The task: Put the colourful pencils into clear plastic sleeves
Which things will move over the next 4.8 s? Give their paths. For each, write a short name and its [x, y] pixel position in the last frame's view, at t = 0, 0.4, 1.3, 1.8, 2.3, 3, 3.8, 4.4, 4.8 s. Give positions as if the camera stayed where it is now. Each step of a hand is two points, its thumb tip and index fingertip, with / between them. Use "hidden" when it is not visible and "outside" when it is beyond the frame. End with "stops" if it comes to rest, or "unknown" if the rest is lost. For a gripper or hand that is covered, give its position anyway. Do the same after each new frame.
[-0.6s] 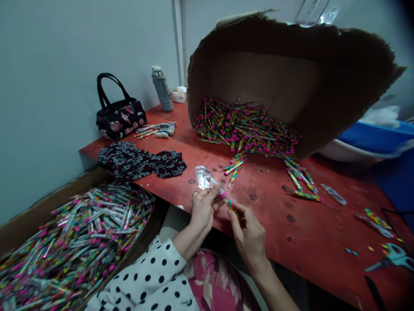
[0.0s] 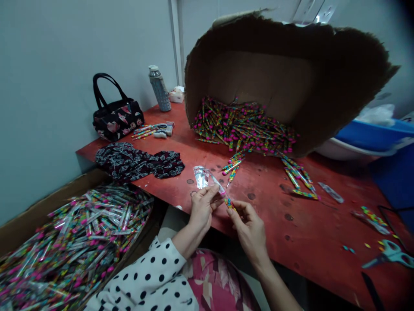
colourful pencil with pink cap: [229, 203] [232, 205] [231, 209] [234, 207] [231, 206] [232, 205] [259, 190] [253, 195] [249, 205]
clear plastic sleeve: [218, 185] [221, 187] [219, 187] [220, 187] [221, 188] [223, 188] [237, 207] [232, 198] [226, 199]
left hand: [218, 188]/[219, 190] [215, 184]/[219, 188] [218, 185]/[218, 188] [220, 187]/[221, 191] [222, 188]/[222, 192] [231, 195]/[232, 198] [232, 206]/[232, 217] [228, 195]/[235, 195] [225, 193]/[226, 197]
right hand: [230, 210]/[231, 204] [234, 209]/[232, 204] [236, 219]/[233, 209] [237, 216]/[235, 207] [236, 215]/[233, 206] [238, 213]/[233, 206] [248, 198]/[247, 195] [238, 195]/[240, 194] [243, 205]/[243, 193]

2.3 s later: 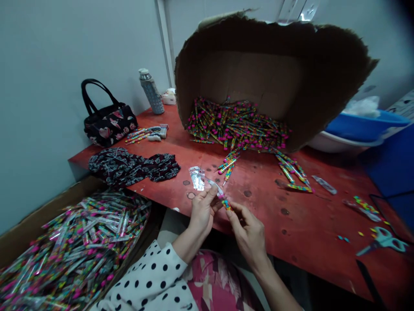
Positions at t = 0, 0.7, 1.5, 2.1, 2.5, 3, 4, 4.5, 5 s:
colourful pencil with pink cap: [226, 205] [228, 204] [253, 188] [247, 193] [244, 202] [246, 205] [245, 192] [246, 200] [236, 223]
clear plastic sleeve: [215, 187] [218, 188] [232, 205] [227, 197] [221, 199] [219, 193] [237, 188] [219, 187] [220, 188]
left hand: [216, 188]/[217, 191] [225, 194]/[228, 197] [227, 205]/[227, 215] [223, 194]/[230, 193] [220, 193]/[221, 196] [217, 193]/[219, 192] [233, 205]/[237, 210] [223, 193]/[222, 198] [223, 191]/[223, 195]
right hand: [232, 214]/[228, 204] [233, 212]/[229, 205] [242, 196]/[242, 193] [233, 193]/[235, 193] [238, 203]/[239, 191] [251, 206]/[253, 197] [233, 194]/[242, 201] [246, 205]/[241, 204] [237, 230]/[233, 225]

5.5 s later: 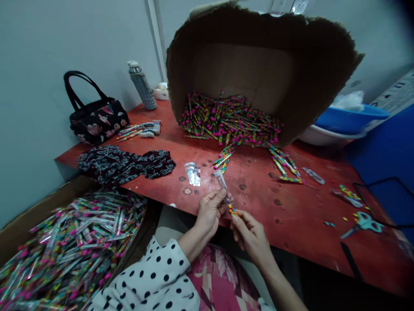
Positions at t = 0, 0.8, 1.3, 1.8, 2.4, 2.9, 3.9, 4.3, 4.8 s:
colourful pencil with pink cap: [232, 213] [236, 208] [232, 207] [223, 198] [166, 178] hidden hidden hidden hidden
clear plastic sleeve: [222, 183] [220, 185] [221, 185] [218, 187] [161, 172] hidden hidden hidden hidden
bunch of colourful pencils: [285, 164] [285, 164] [285, 164] [285, 164] [285, 164] [284, 161] [264, 162] [258, 162] [261, 172]
left hand: [225, 192]/[227, 194] [228, 194]/[229, 197] [228, 193]/[227, 197] [226, 194]/[225, 199] [169, 181]/[172, 185] [159, 181]/[168, 185] [205, 193]/[203, 192] [203, 193]/[203, 194] [203, 196]/[204, 197]
right hand: [234, 216]/[228, 215] [238, 214]/[233, 208] [235, 211]/[233, 209] [227, 208]/[230, 207] [225, 193]/[227, 190] [287, 183]/[291, 183] unknown

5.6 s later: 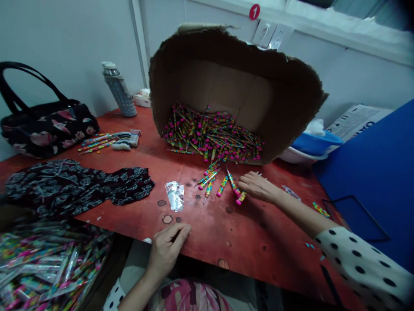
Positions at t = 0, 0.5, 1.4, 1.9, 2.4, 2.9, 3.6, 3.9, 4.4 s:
bunch of colourful pencils: [242, 196] [242, 194] [227, 198] [212, 208] [214, 204] [223, 209] [221, 243] [222, 243] [223, 249]
clear plastic sleeve: hidden hidden [176, 196] [197, 210] [202, 219] [192, 215] [195, 207] [198, 210] [196, 211]
left hand: [187, 231]/[190, 233] [187, 231]/[190, 234] [181, 203]/[182, 199] [190, 223]/[200, 216] [198, 222]/[204, 225] [197, 215]/[196, 220] [200, 210]/[198, 215] [204, 215]/[200, 216] [198, 212]/[197, 216]
right hand: [241, 190]/[237, 190] [238, 193]/[239, 192] [231, 198]/[230, 197] [204, 209]/[202, 206] [206, 206]/[205, 201] [213, 213]/[215, 210] [208, 247]/[209, 236] [209, 246]/[211, 236] [211, 253]/[214, 245]

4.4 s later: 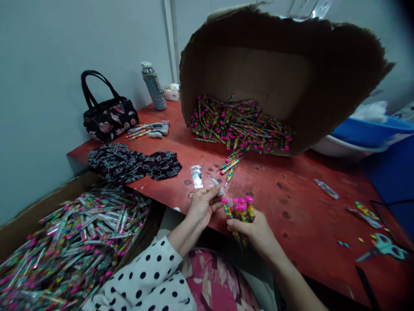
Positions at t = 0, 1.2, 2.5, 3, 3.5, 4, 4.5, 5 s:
bunch of colourful pencils: [241, 219] [243, 220] [245, 194] [225, 177] [222, 176] [228, 206] [230, 209] [232, 208]
clear plastic sleeve: hidden hidden [197, 177] [208, 187] [201, 185] [203, 184] [205, 181] [206, 181]
clear plastic sleeve: hidden hidden hidden [210, 179] [215, 192] stops
left hand: [220, 187]/[218, 191] [225, 196]/[223, 202] [202, 182]/[201, 180] [209, 193]/[210, 184] [205, 190]/[205, 195] [206, 180]/[207, 185] [211, 180]/[210, 185] [212, 182]/[211, 186]
right hand: [229, 222]/[233, 217] [229, 220]/[232, 217] [229, 196]/[233, 191] [213, 181]/[216, 178] [215, 182]/[218, 178] [217, 212]/[217, 206] [222, 213]/[227, 214] [222, 211]/[229, 215]

